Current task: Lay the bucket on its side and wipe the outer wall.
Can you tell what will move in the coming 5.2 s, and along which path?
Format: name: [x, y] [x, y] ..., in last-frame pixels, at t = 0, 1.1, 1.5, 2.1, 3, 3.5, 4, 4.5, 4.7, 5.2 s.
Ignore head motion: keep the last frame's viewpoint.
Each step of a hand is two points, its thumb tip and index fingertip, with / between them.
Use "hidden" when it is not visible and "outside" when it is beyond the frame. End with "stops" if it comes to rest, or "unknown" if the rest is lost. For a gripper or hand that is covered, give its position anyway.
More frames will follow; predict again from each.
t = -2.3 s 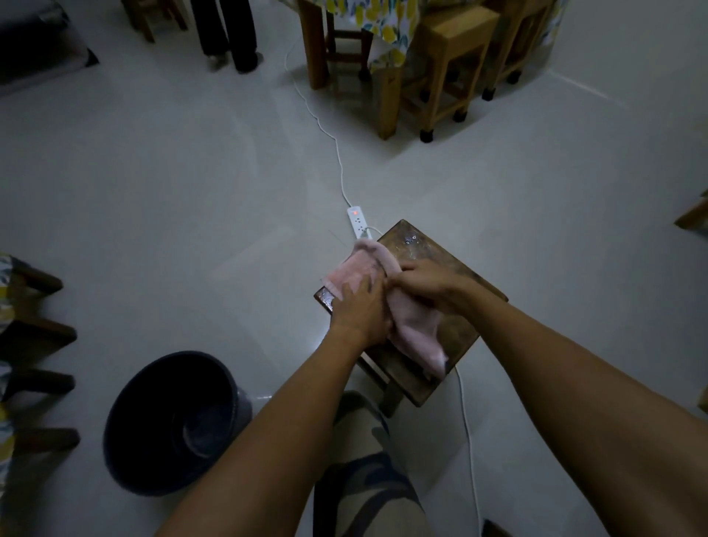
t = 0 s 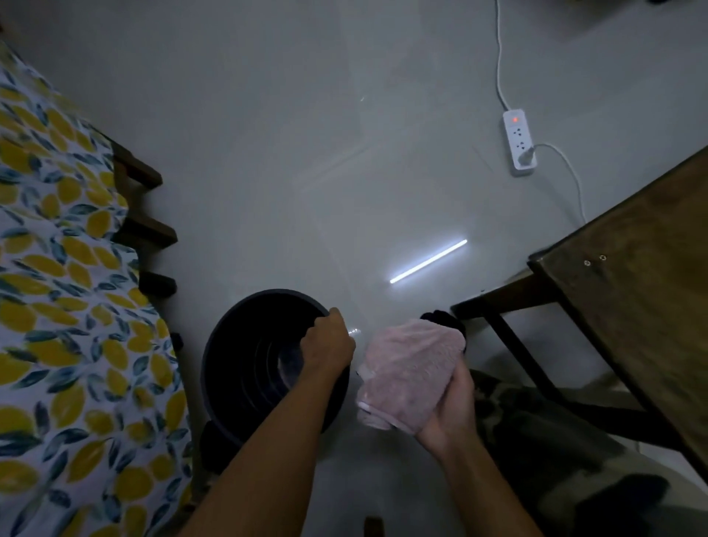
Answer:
pink towel: [407, 374] [383, 410] [370, 402] [300, 349] [312, 357] [320, 359] [338, 371] [344, 371] [337, 368] [342, 355]
black plastic bucket: [271, 363] [308, 373] [302, 374] [292, 370] [302, 371] [309, 371] [297, 375] [301, 382] [293, 369] [290, 385]
left hand: [341, 336]/[337, 322] [259, 381]/[246, 349] [282, 400]/[250, 362] [290, 415]/[247, 338] [299, 440]/[259, 363] [303, 451]/[267, 384] [315, 436]/[271, 379] [272, 327]/[243, 330] [273, 333]/[235, 319] [305, 417]/[232, 383]
right hand: [440, 348]/[418, 340] [407, 367]/[369, 373] [388, 360]/[358, 366] [277, 376]/[285, 332] [278, 360]/[280, 328] [284, 401]/[288, 368] [330, 320]/[358, 307] [347, 316]/[352, 315] [349, 314]/[346, 302] [345, 329]/[348, 313]

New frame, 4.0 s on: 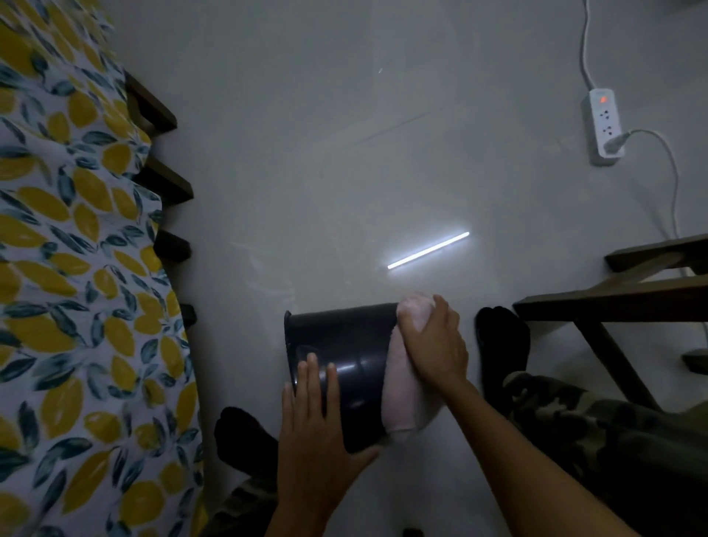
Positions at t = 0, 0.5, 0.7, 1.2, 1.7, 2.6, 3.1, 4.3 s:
pink towel: [406, 371] [413, 372] [409, 368] [438, 359] [386, 393] [396, 409] [398, 406] [435, 359]
black plastic bucket: [354, 371] [358, 379] [353, 365] [360, 389] [379, 419] [363, 420] [366, 419] [357, 353]
left hand: [391, 451]/[328, 376] [332, 313]/[289, 312] [337, 320]/[286, 299] [380, 429]/[290, 380] [392, 451]/[309, 376] [401, 476]/[308, 390] [404, 488]/[317, 398] [367, 404]/[298, 375]
right hand: [404, 310]/[432, 297] [426, 308]/[422, 306] [433, 306]/[422, 291] [454, 327]/[446, 306] [365, 437]/[367, 397] [344, 359]/[345, 345] [345, 398]/[336, 369] [443, 342]/[446, 324]

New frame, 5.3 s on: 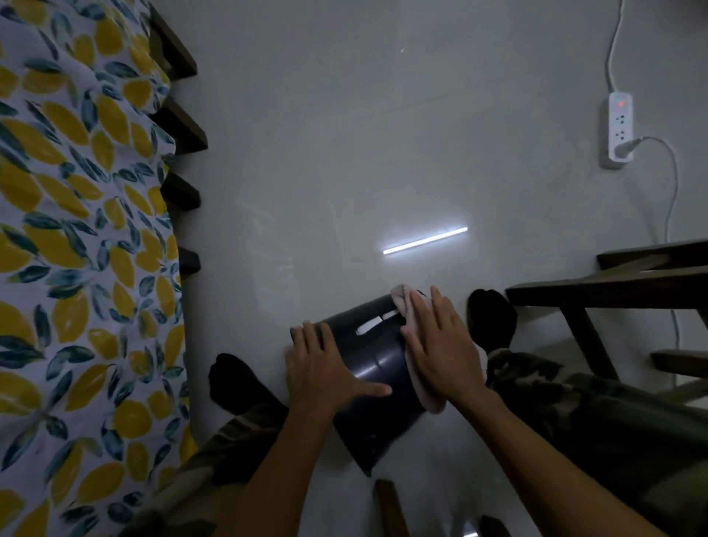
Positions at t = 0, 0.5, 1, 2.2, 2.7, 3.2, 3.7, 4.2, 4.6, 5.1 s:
pink towel: [415, 349] [398, 360] [405, 378] [420, 335] [424, 324] [429, 320] [429, 345] [384, 328] [402, 335] [414, 333]
black plastic bucket: [365, 374] [377, 382] [379, 383] [375, 368] [358, 301] [377, 356] [366, 329] [364, 335] [360, 336] [352, 319]
left hand: [392, 386]/[318, 317] [393, 397]/[328, 343] [414, 411]/[333, 350] [402, 382]/[333, 315] [355, 379]/[333, 329] [392, 367]/[322, 300] [381, 378]/[311, 309] [378, 377]/[314, 295] [375, 379]/[311, 298] [366, 371]/[298, 295]
right hand: [409, 325]/[419, 290] [357, 385]/[342, 343] [392, 366]/[381, 324] [432, 280]/[430, 278] [445, 287]/[445, 279] [446, 284]/[452, 258] [449, 306]/[452, 294] [342, 339]/[333, 297] [383, 330]/[390, 290] [437, 278]/[442, 260]

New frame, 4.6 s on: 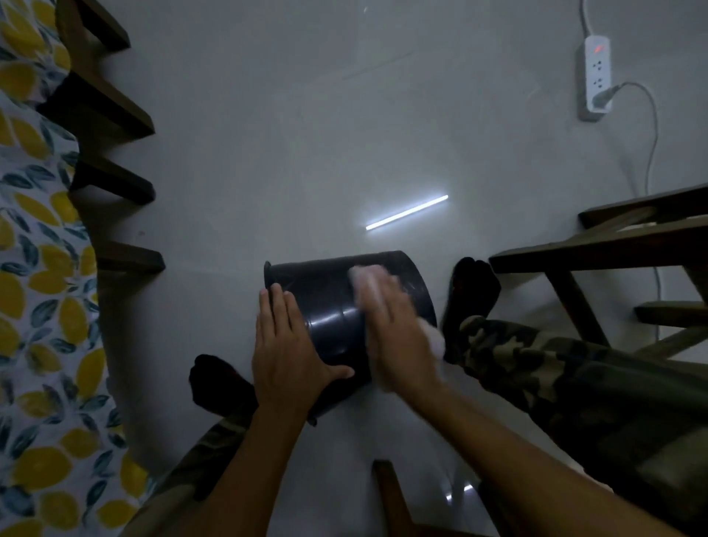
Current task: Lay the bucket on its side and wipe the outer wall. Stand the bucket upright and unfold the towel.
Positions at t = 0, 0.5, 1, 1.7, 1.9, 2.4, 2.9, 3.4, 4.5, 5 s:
pink towel: [385, 321] [398, 317] [388, 305] [418, 292] [408, 287] hidden hidden hidden hidden hidden
black plastic bucket: [343, 323] [330, 307] [281, 275] [312, 291] [317, 261] stops
left hand: [360, 370]/[283, 292] [350, 363]/[268, 290] [344, 355]/[332, 287] [420, 356]/[396, 298] [434, 341]/[422, 313] unknown
right hand: [365, 318]/[368, 274] [417, 256]/[422, 236] [407, 263]/[406, 249] [423, 265]/[422, 241] [408, 262]/[397, 240] unknown

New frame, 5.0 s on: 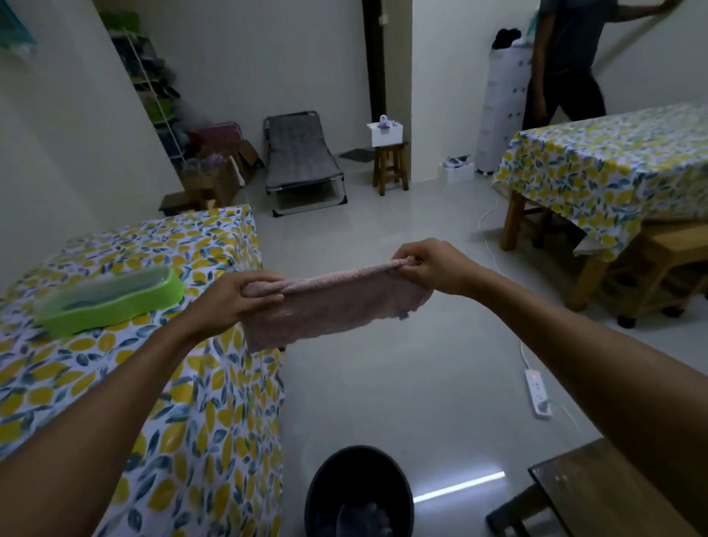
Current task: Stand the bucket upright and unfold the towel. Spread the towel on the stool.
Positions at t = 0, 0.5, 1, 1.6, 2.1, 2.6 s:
pink towel: [335, 303] [438, 129] [691, 390] [644, 522] stops
left hand: [282, 299]/[292, 283] [355, 114]/[342, 132] [582, 325]/[581, 330] [591, 439]/[590, 440] [643, 528]/[649, 500] [653, 530]/[647, 498]
right hand: [397, 263]/[391, 268] [534, 91]/[525, 96] outside outside outside/[667, 524] outside/[662, 528]

